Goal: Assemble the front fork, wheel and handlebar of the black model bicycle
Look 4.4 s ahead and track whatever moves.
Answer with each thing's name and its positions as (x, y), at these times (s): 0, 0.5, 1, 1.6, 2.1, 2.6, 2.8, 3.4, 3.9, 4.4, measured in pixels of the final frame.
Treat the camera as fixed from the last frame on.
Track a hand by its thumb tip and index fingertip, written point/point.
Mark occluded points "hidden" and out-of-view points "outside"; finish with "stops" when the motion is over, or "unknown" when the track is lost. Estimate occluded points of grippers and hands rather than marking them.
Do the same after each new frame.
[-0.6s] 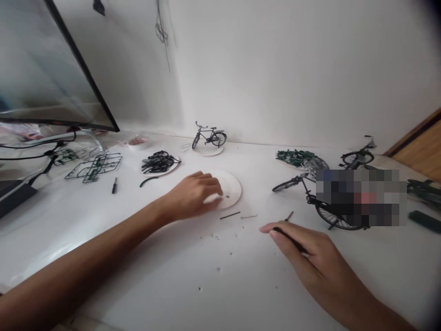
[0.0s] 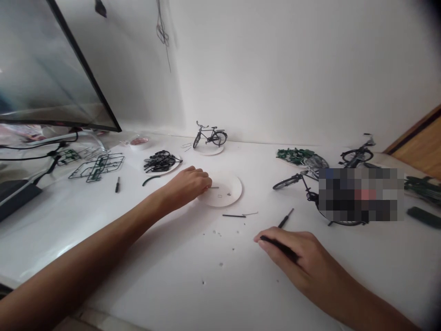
black plastic miniature pump body: (278, 246) (281, 241) (281, 245) (285, 251) (278, 256) (281, 258) (270, 257) (269, 268) (273, 246) (270, 244)
small T-shaped metal rod: (213, 188) (246, 225) (256, 235) (260, 241) (260, 245) (260, 248) (260, 247) (259, 244) (259, 242) (253, 241)
thin black rod: (234, 216) (234, 216) (234, 216) (234, 216) (234, 216) (234, 216) (234, 216) (234, 216) (239, 219) (244, 221)
left hand: (207, 186)/(206, 190) (234, 218)/(236, 223) (249, 237)/(248, 236) (253, 242)/(251, 240) (252, 244)/(251, 244) (250, 247)/(248, 248) (249, 248)/(246, 253) outside/(306, 252) (242, 220)/(247, 220) (235, 223)/(241, 226)
right hand: (262, 243)/(256, 249) (267, 239)/(254, 233) (267, 244)/(252, 233) (270, 251)/(255, 240) (267, 256)/(257, 255) (269, 259)/(254, 246) (264, 256)/(257, 259) (260, 272)/(240, 267) (270, 241)/(260, 243) (269, 242)/(261, 246)

